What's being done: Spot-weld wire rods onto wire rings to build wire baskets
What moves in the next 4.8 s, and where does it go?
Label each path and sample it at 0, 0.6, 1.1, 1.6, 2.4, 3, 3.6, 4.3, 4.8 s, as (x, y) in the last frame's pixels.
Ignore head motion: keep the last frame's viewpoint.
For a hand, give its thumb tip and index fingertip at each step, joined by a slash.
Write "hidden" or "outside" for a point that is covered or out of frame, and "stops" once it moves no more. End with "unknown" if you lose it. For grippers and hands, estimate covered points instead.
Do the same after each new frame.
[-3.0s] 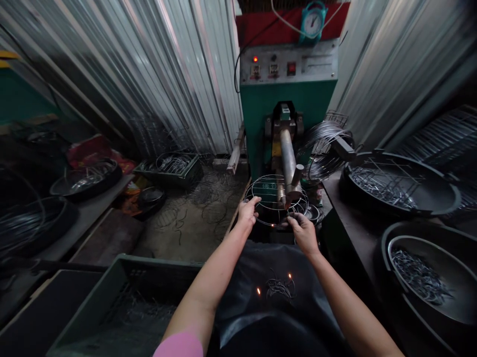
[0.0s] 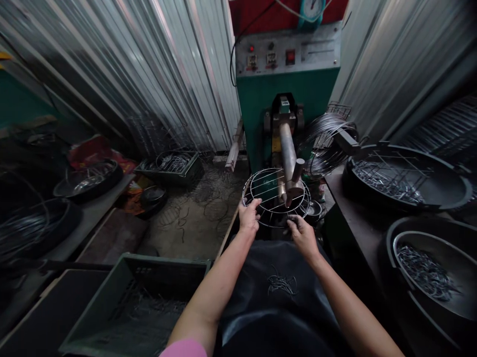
short bent wire rod: hidden hidden hidden (289, 284) (289, 214) (287, 215) (289, 210) hidden hidden
right hand: (288, 220)/(285, 220) (289, 215)/(286, 215) (293, 214)/(290, 213) (291, 288)/(286, 291) (291, 220)/(287, 216) (286, 218)/(284, 218) (288, 212)/(286, 213) (316, 269)/(312, 260) (315, 263)/(311, 257)

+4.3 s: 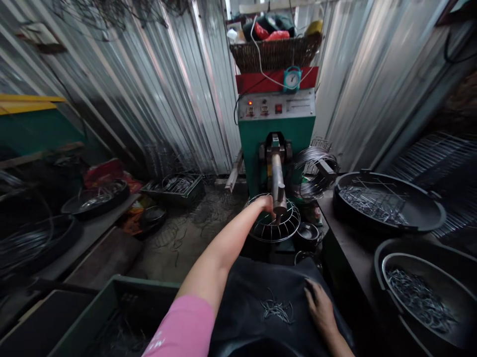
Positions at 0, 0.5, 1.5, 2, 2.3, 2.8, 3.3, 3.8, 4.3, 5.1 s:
round wire basket: (269, 220) (270, 223) (276, 235) (276, 241) stops
right hand: (307, 290)/(303, 281) (306, 284)/(302, 278) (287, 232)/(286, 234) (284, 232)/(285, 238) (284, 240)/(285, 242) (282, 232)/(282, 233) (280, 234)/(280, 235) (281, 235)/(281, 235) (280, 236)/(282, 239) (288, 254)/(289, 256)

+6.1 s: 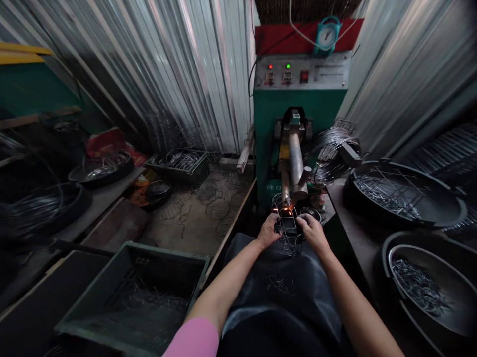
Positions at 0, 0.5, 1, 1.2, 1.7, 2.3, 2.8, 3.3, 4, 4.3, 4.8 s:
left hand: (280, 232)/(282, 219) (282, 231)/(282, 217) (282, 232)/(280, 217) (282, 231)/(280, 217) (286, 229)/(279, 215) (286, 225)/(279, 215) (286, 224)/(279, 214) (284, 219)/(278, 216) (283, 218)/(281, 214) (281, 218)/(280, 217) (279, 215)/(279, 220)
right hand: (297, 218)/(297, 221) (297, 215)/(296, 220) (300, 229)/(299, 231) (300, 235)/(298, 235) (297, 218)/(296, 220) (299, 224)/(299, 227) (299, 228)/(297, 227) (297, 220)/(297, 223) (297, 217)/(298, 221) (299, 226)/(299, 229) (296, 217)/(296, 221)

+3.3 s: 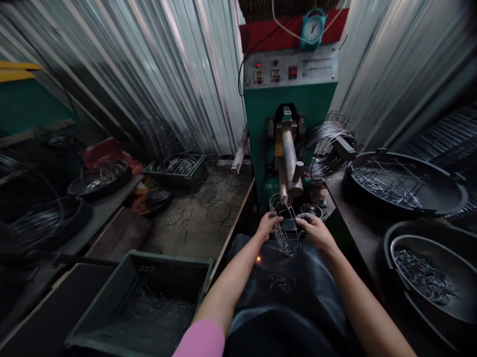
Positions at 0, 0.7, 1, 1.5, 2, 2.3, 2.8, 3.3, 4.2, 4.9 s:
left hand: (283, 217)/(277, 215) (281, 216)/(280, 212) (280, 217)/(279, 215) (278, 213)/(278, 219) (275, 223)/(267, 215) (282, 221)/(275, 215) (279, 219)/(280, 218) (283, 233)/(282, 220) (279, 230)/(279, 215) (280, 229)/(278, 212)
right hand: (295, 218)/(295, 221) (294, 215)/(296, 219) (297, 224)/(298, 226) (293, 215)/(295, 218) (299, 231)/(299, 232) (299, 230)/(300, 232) (296, 224)/(296, 227) (301, 237)/(301, 239) (297, 228)/(296, 227) (296, 224)/(296, 224)

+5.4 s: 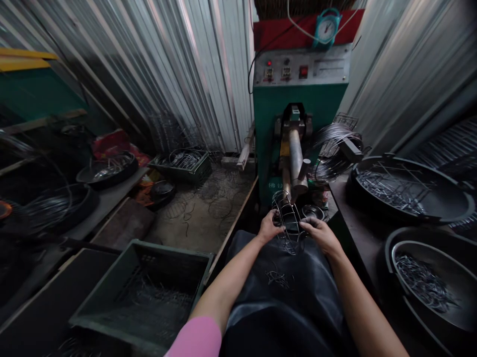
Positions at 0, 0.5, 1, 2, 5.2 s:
left hand: (286, 229)/(280, 212) (286, 226)/(280, 211) (286, 222)/(279, 209) (286, 217)/(280, 211) unknown
right hand: (299, 222)/(299, 225) (298, 216)/(298, 217) (298, 215)/(298, 217) (296, 211)/(296, 214) unknown

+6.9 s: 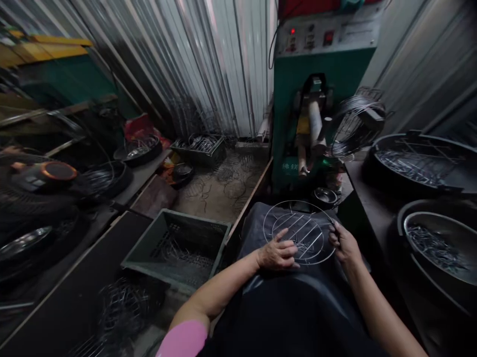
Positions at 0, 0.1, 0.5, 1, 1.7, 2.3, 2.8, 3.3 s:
round wire grid with outer ring: (300, 234) (304, 233) (306, 236) (322, 231) (323, 226) (323, 227) (320, 228) (330, 222)
left hand: (298, 271)/(290, 267) (300, 272)/(294, 262) (277, 200)/(279, 198) (294, 205)/(292, 204) (293, 211)/(295, 206) (290, 203)/(294, 204) (285, 202)/(290, 209) (298, 202)/(298, 206)
right hand: (333, 221)/(334, 224) (338, 222)/(339, 229) (346, 215)/(348, 221) (348, 180)/(349, 178) (417, 111)/(414, 110) (408, 223)/(401, 215) (356, 268)/(339, 262) (320, 244)/(322, 229)

